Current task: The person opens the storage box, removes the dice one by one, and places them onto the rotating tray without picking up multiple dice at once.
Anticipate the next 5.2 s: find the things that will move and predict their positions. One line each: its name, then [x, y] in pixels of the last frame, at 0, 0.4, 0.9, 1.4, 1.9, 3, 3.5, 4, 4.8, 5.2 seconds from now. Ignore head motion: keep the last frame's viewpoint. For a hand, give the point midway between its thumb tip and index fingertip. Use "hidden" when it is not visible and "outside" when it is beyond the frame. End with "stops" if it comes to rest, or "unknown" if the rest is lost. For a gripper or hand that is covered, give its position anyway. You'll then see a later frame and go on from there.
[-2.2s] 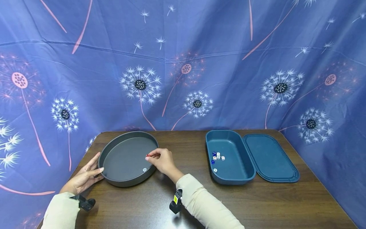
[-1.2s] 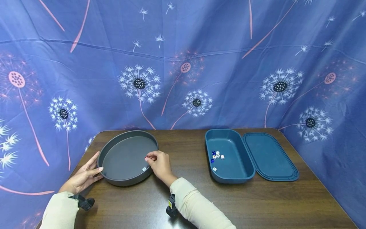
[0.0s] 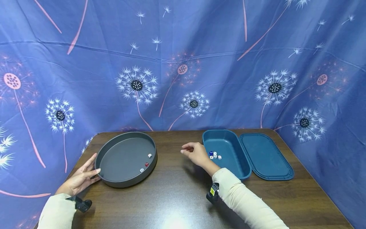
white die: [212, 169] [212, 169] [212, 169] [212, 169] [212, 169] [216, 167] [210, 158] [188, 154] [150, 156] [144, 158]
right hand: [184, 151] [198, 151] [211, 154] [216, 168] [217, 174] [219, 171] [214, 162] [190, 159] [152, 159] [145, 161]

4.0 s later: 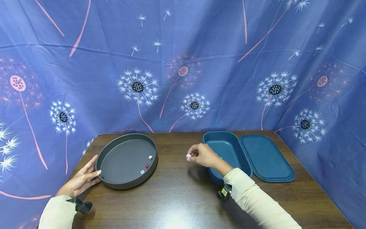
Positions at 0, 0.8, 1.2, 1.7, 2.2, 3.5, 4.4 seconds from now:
white die: [188, 156] [151, 157] [144, 160] [145, 161] [145, 161] [145, 169] [145, 169]
right hand: [191, 160] [153, 160] [146, 162] [146, 164] [146, 163] [197, 145] [225, 159]

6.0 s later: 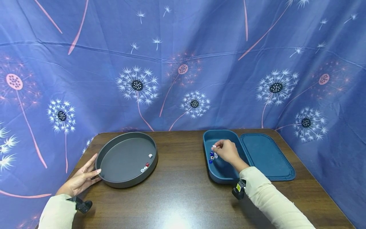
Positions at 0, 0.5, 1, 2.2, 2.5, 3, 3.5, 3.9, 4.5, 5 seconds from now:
white die: [214, 147] [188, 139] [161, 144] [147, 155] [148, 155] [151, 153] [154, 151] stops
right hand: [217, 149] [190, 141] [163, 146] [149, 156] [149, 156] [151, 153] [172, 143] [199, 140] [220, 153] [221, 159]

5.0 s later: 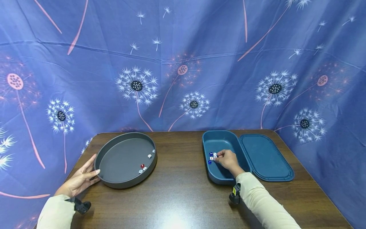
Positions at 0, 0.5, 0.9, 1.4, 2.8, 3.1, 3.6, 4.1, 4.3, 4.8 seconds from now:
white die: [215, 157] [215, 157] [215, 157] [217, 151] [151, 150] [147, 154] [145, 156] [149, 161] stops
right hand: [220, 160] [220, 161] [221, 160] [222, 154] [154, 153] [150, 156] [148, 159] [152, 154] [161, 147] [194, 137]

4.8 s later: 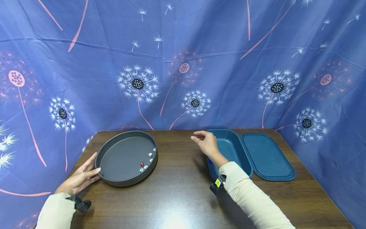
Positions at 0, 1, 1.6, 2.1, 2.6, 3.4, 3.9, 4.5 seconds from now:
white die: [216, 153] [216, 153] [216, 153] [216, 153] [219, 151] [189, 136] [158, 144] [147, 156]
right hand: [196, 136] [222, 154] [221, 156] [221, 156] [223, 153] [192, 138] [161, 146] [149, 158]

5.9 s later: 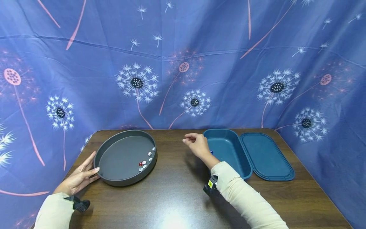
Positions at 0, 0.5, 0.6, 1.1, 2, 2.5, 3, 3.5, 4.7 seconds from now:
blue die: [210, 161] [210, 161] [210, 161] [210, 161] [210, 161] [211, 162] [212, 154] [193, 140] [148, 150]
right hand: [187, 139] [207, 142] [211, 144] [215, 159] [215, 164] [216, 165] [217, 157] [197, 143] [150, 153]

